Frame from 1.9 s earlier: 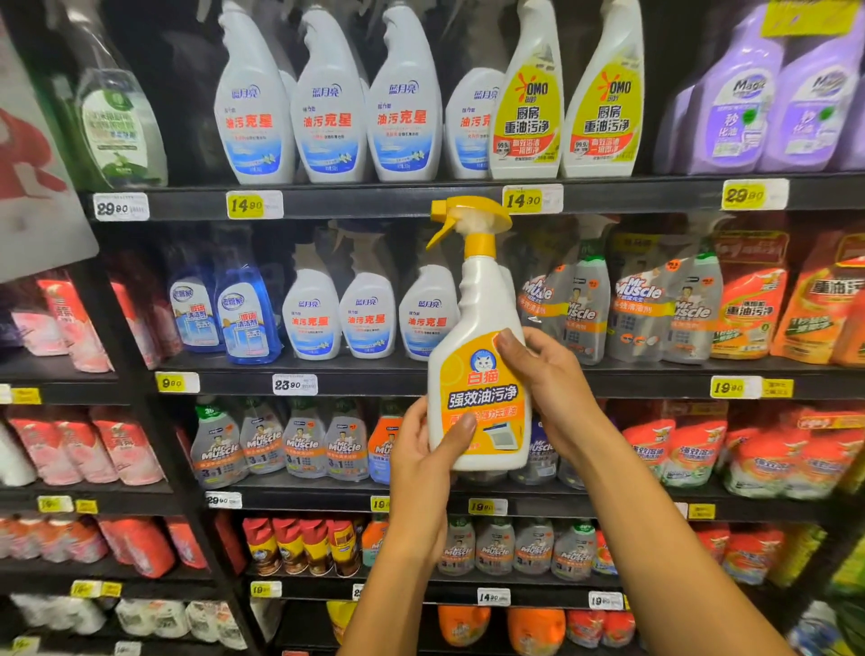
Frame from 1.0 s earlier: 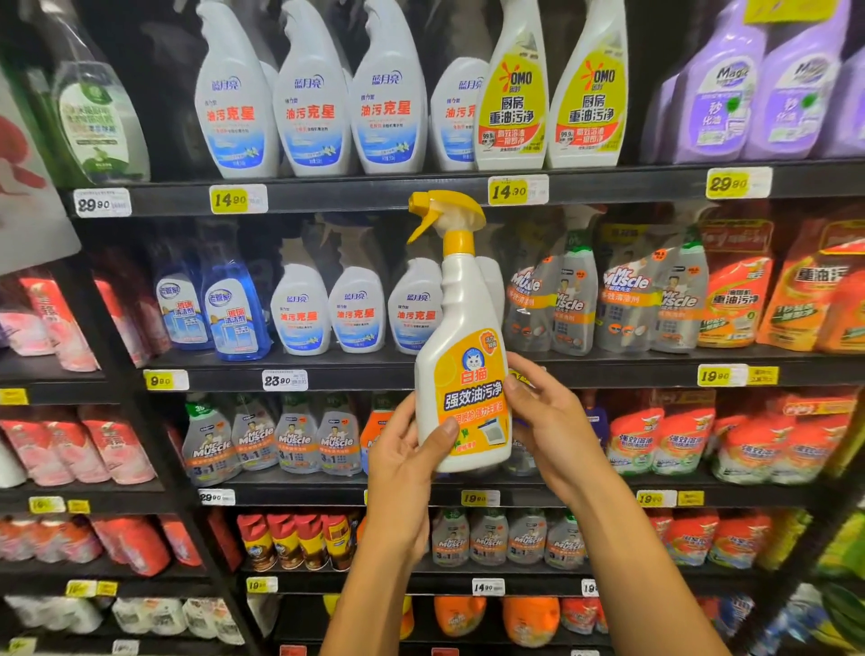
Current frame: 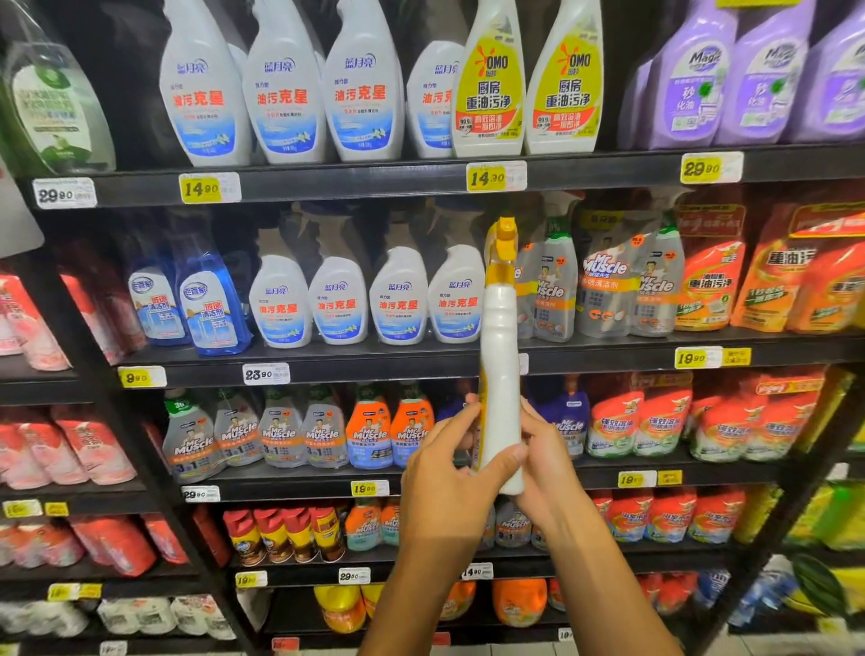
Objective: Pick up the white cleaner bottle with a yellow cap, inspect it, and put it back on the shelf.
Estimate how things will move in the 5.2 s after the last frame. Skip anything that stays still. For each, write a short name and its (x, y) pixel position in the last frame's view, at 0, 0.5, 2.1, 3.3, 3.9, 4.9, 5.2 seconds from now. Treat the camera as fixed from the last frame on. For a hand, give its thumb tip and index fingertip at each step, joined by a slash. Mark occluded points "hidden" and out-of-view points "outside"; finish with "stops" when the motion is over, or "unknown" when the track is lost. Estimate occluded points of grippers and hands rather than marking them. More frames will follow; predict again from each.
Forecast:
white spray bottle with yellow cap: (501, 368) (472, 379) (431, 400) (476, 368) (508, 363) (461, 355) (454, 364)
left hand: (514, 447)/(487, 396) (453, 435)/(455, 408) (428, 434)/(469, 443) (442, 424)/(438, 398) (495, 451)/(491, 387) (445, 428)/(429, 372) (428, 423)/(434, 379)
right hand: (505, 400)/(483, 384) (504, 403)/(498, 381) (445, 388)/(435, 363) (502, 360)/(482, 353) (520, 322)/(478, 357) (475, 352)/(473, 327) (466, 385)/(467, 344)

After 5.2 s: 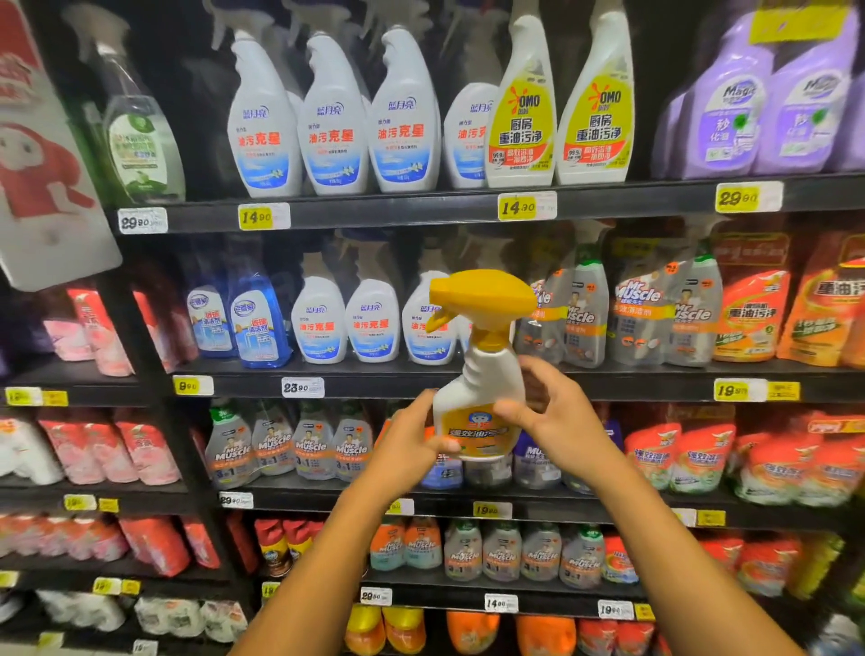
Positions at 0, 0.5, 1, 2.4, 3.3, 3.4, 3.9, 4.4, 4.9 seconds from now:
white spray bottle with yellow cap: (481, 385) (475, 402) (480, 376) (478, 362) (494, 363) (498, 358) (501, 347) (503, 351) (482, 356)
left hand: (454, 442)/(461, 399) (420, 416)/(432, 407) (455, 441)/(456, 394) (447, 363)/(464, 369) (490, 420)/(481, 386) (489, 415)/(482, 382) (502, 440)/(497, 420) (512, 449)/(496, 418) (441, 405)/(533, 429)
right hand: (492, 407)/(493, 366) (494, 416)/(487, 368) (493, 386)/(498, 347) (493, 328)/(482, 335) (519, 319)/(492, 337) (524, 311)/(495, 332) (530, 283)/(484, 298) (509, 293)/(489, 290) (507, 307)/(494, 302)

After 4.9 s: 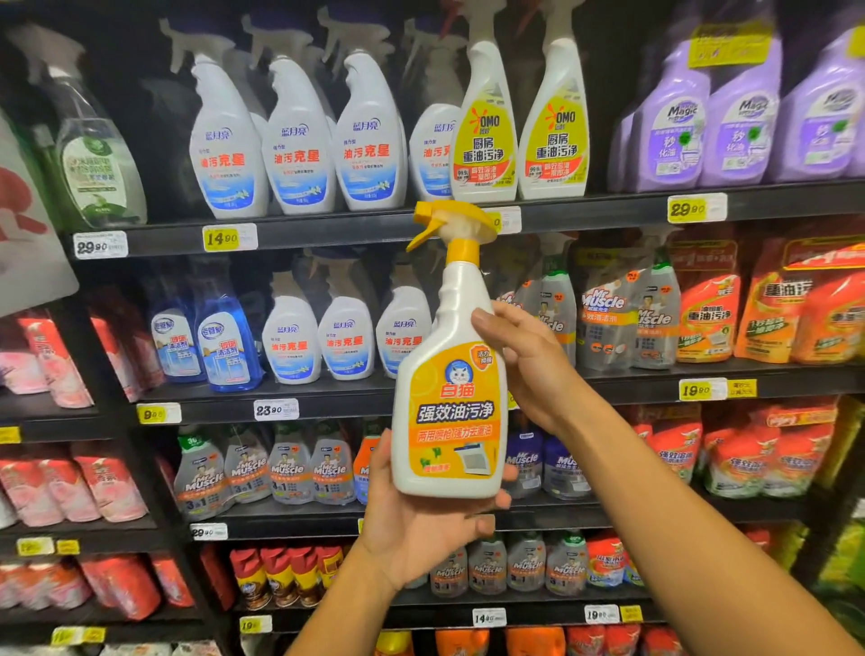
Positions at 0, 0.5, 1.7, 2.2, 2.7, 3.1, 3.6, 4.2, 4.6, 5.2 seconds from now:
white spray bottle with yellow cap: (453, 371) (458, 362) (451, 362) (428, 369) (438, 363) (440, 362) (444, 356) (456, 356) (464, 351) (431, 338)
left hand: (413, 423)/(506, 441) (449, 440)/(441, 403) (427, 408)/(442, 389) unknown
right hand: (475, 322)/(462, 317) (470, 354)/(473, 315) (462, 300)/(453, 294) (410, 294)/(413, 285) (438, 282)/(422, 288) (450, 285)/(430, 288) (458, 330)/(446, 318) (480, 333)/(445, 347) (466, 327)/(431, 339) (457, 302)/(439, 314)

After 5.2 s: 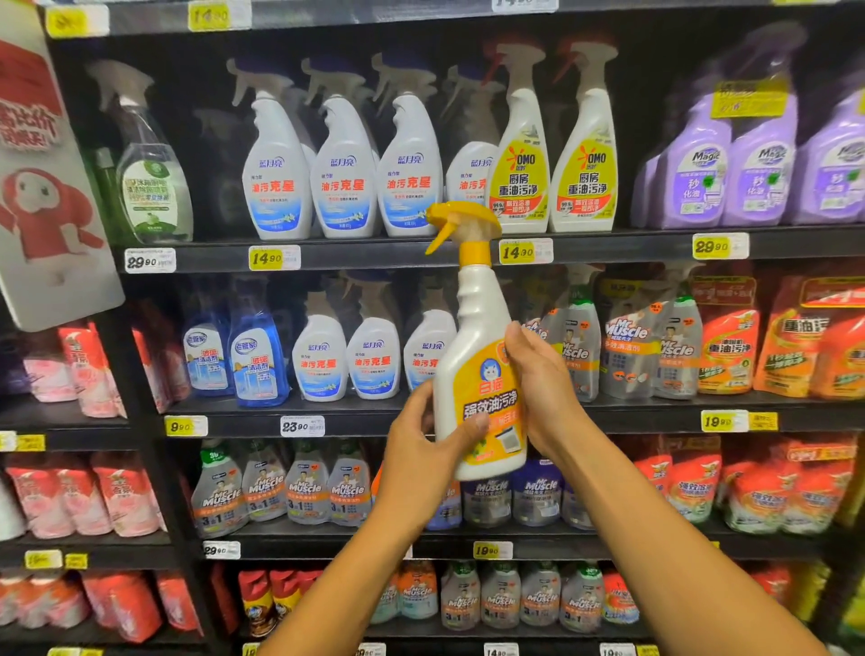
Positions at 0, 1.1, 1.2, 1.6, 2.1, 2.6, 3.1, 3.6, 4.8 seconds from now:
white spray bottle with yellow cap: (480, 361) (450, 220) (463, 181) (517, 94) outside outside outside outside outside
left hand: (487, 418)/(464, 380) (422, 261)/(430, 240) (434, 227)/(441, 209) (484, 143)/(487, 123) outside outside outside outside outside
right hand: (502, 327)/(483, 338) (475, 240)/(480, 214) (486, 205)/(493, 177) (539, 114)/(547, 85) outside outside outside outside outside

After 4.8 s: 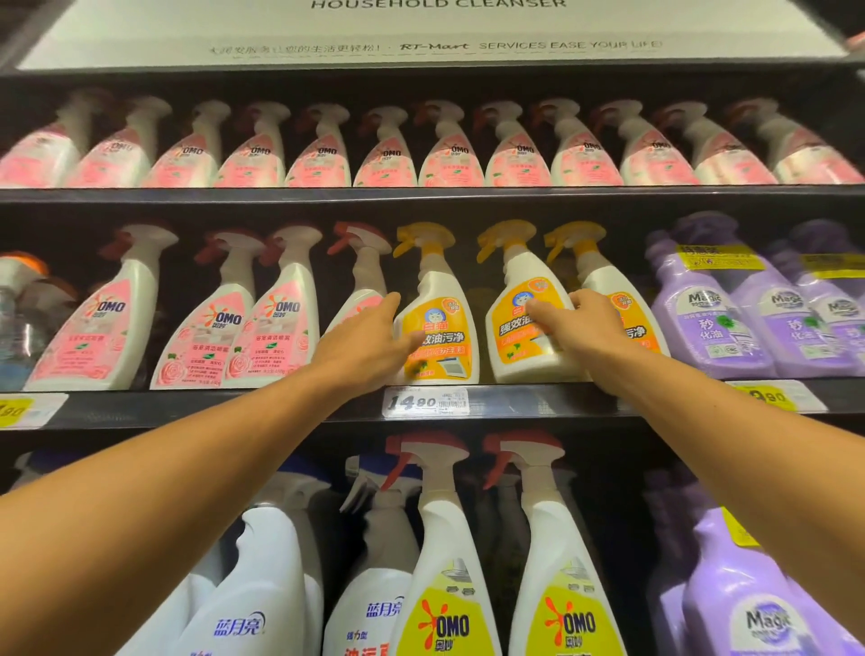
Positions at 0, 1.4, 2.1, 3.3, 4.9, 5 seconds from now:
right hand: (525, 299)/(544, 307) outside unknown

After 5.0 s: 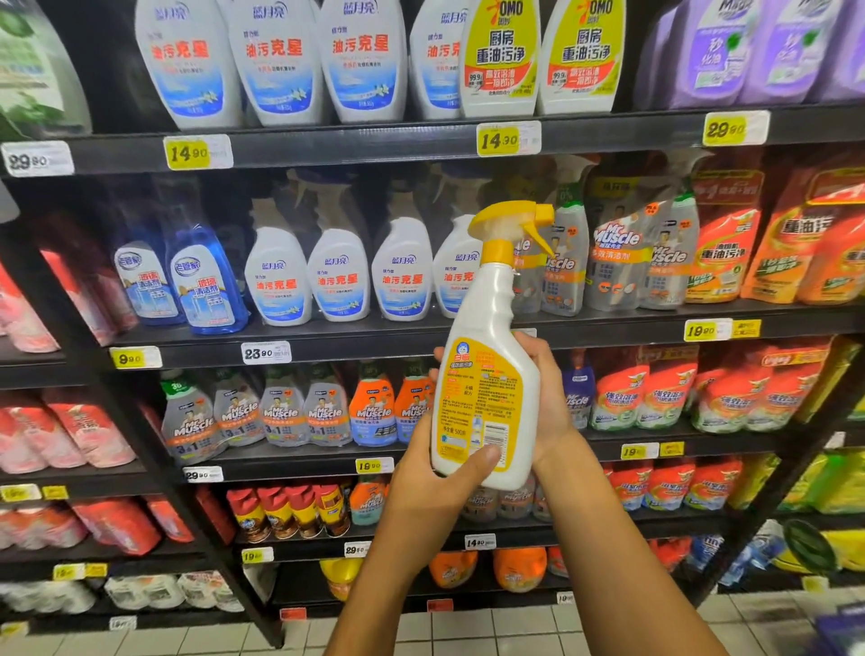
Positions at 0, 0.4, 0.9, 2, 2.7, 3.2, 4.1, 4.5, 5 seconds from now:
white spray bottle with yellow cap: (488, 363) (469, 338) (451, 375) (454, 379) (456, 381) (446, 365) (456, 360) (467, 365) (454, 365)
left hand: (495, 453)/(473, 408) (481, 411)/(467, 375) (415, 436)/(452, 417) (432, 408)/(467, 401) (438, 400)/(464, 394) (458, 429)/(436, 380) (481, 451)/(477, 395) (468, 447)/(479, 400) (458, 440)/(466, 392)
right hand: (497, 333)/(460, 344) (464, 321)/(457, 329) (464, 304)/(445, 314) (427, 305)/(438, 293) (445, 312)/(448, 293) (415, 404)/(404, 352) (433, 351)/(428, 312) (442, 306)/(438, 272) (412, 325)/(436, 265)

